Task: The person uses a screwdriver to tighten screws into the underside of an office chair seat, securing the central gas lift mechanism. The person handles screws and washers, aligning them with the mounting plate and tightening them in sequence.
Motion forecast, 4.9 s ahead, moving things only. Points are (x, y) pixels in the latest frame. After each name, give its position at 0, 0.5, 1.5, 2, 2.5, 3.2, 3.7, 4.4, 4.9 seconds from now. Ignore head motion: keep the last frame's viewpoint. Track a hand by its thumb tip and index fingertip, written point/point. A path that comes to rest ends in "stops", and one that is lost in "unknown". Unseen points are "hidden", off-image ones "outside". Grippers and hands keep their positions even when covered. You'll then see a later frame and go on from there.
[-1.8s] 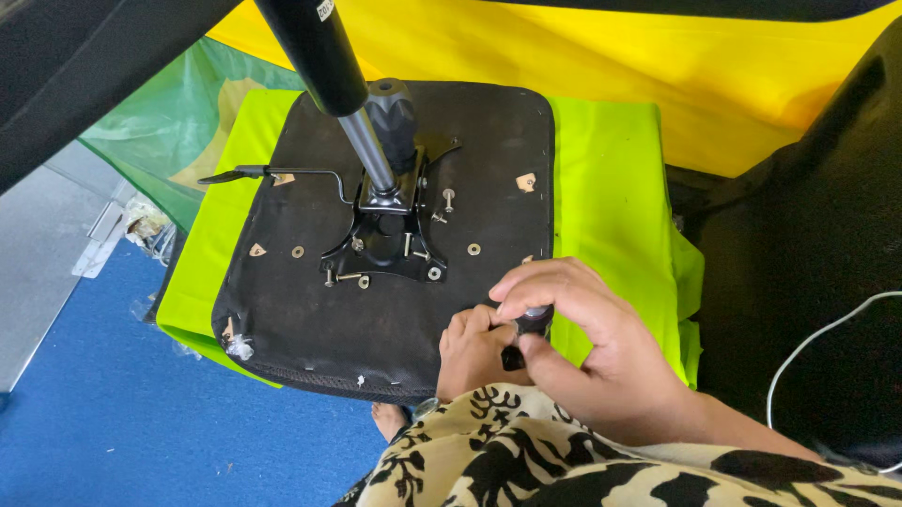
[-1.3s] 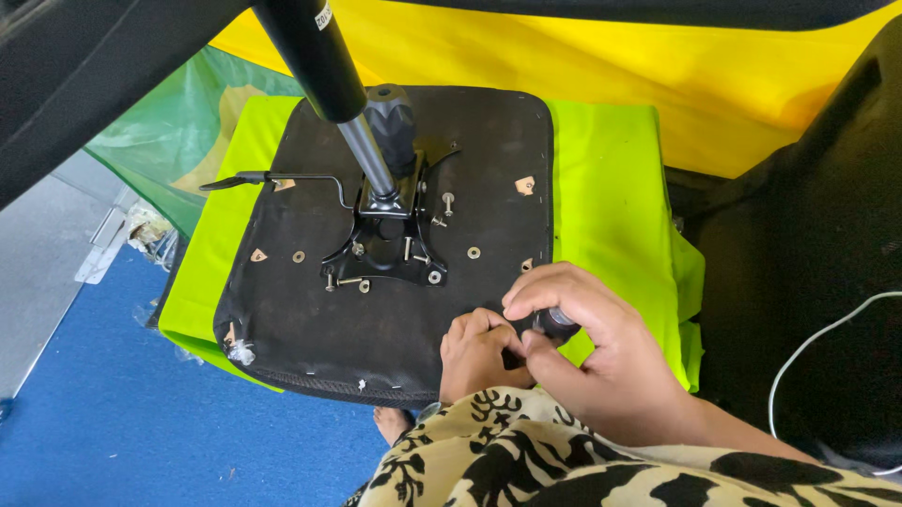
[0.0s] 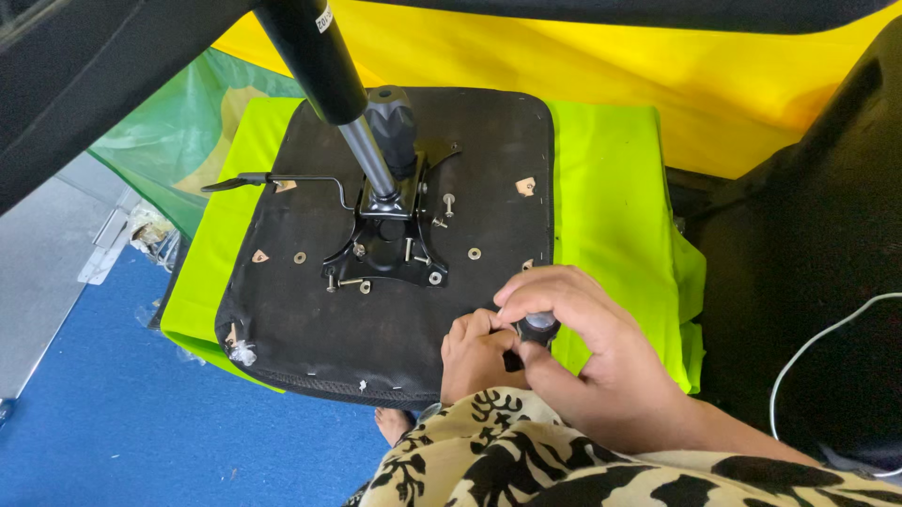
black-handled screwdriver: (537, 325) (538, 328) (536, 326) (537, 319) (535, 313) (568, 290) (560, 258) (535, 236) (525, 235)
left hand: (534, 374)/(519, 353) (529, 375)/(519, 355) (531, 379)/(528, 350) (535, 378)/(518, 357) (537, 374)/(516, 358) (529, 361)/(523, 341) (485, 307)/(485, 292) (353, 272)/(337, 258) (358, 291)/(353, 273)
right hand: (531, 352)/(507, 315) (537, 357)/(510, 313) (537, 349)/(509, 316) (513, 341)/(505, 297) (519, 335)/(516, 300) (565, 290)/(580, 252) (556, 267)/(567, 236) (525, 262)/(533, 209) (515, 257)/(524, 198)

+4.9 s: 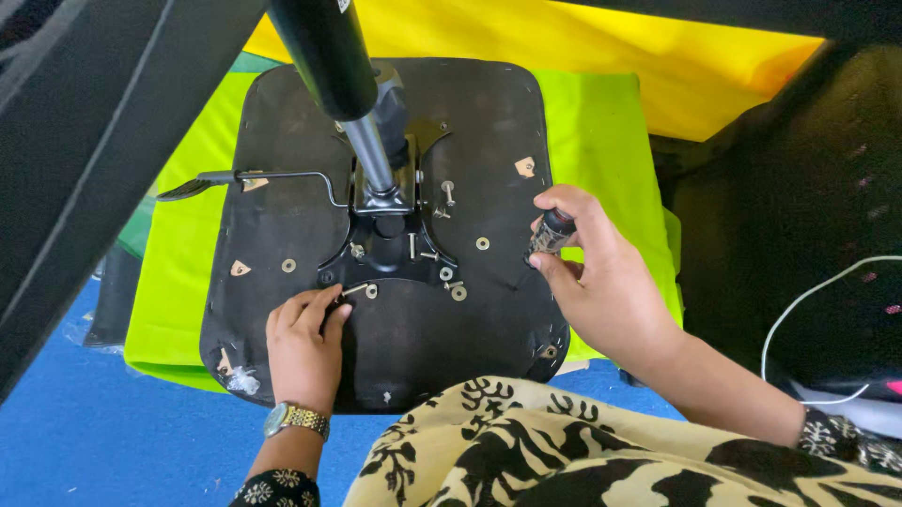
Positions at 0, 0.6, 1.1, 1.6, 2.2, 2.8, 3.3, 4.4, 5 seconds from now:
black-handled screwdriver: (545, 239) (545, 245) (539, 244) (540, 249) (555, 232) (558, 227) (545, 226) (537, 203) (514, 217)
silver screw: hidden (334, 275) (382, 285) (389, 280) (430, 261) (454, 279) (441, 274) (460, 273) (466, 270)
left hand: (346, 307)/(337, 288) (327, 272)/(325, 268) (377, 296)/(367, 284) (398, 263)/(392, 260) (427, 273)/(422, 259) (436, 290)/(428, 276) (430, 281)/(421, 269) (447, 283)/(441, 272) (461, 277)/(452, 265)
right hand: (535, 263)/(543, 201) (530, 269)/(546, 212) (526, 268)/(535, 215) (527, 268)/(540, 222) (541, 252)/(565, 199) (545, 247)/(565, 191) (531, 242)/(565, 189) (522, 221)/(558, 162) (502, 239)/(522, 184)

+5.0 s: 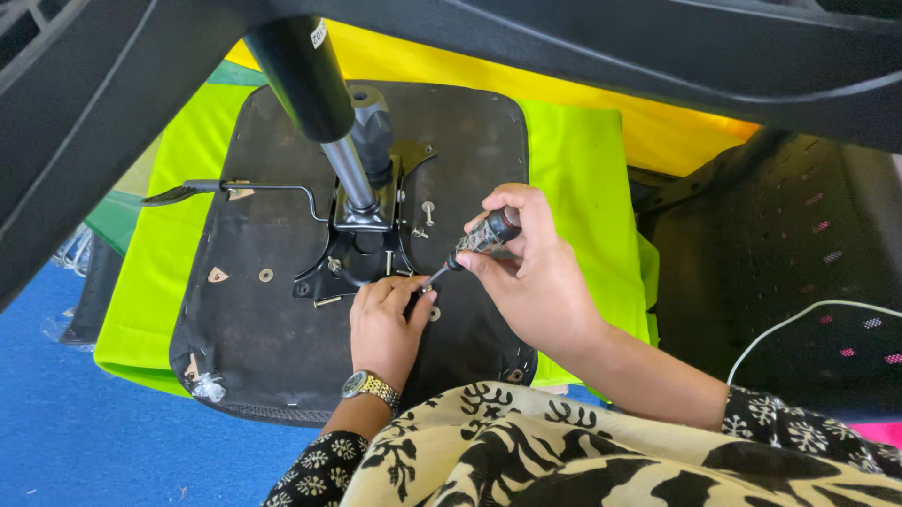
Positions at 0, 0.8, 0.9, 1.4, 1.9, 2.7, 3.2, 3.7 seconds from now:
right hand: (466, 260)/(488, 208) (458, 269)/(471, 224) (455, 269)/(468, 224) (458, 271)/(469, 225) (473, 263)/(493, 216) (470, 269)/(483, 223) (476, 270)/(488, 224) (459, 273)/(478, 232)

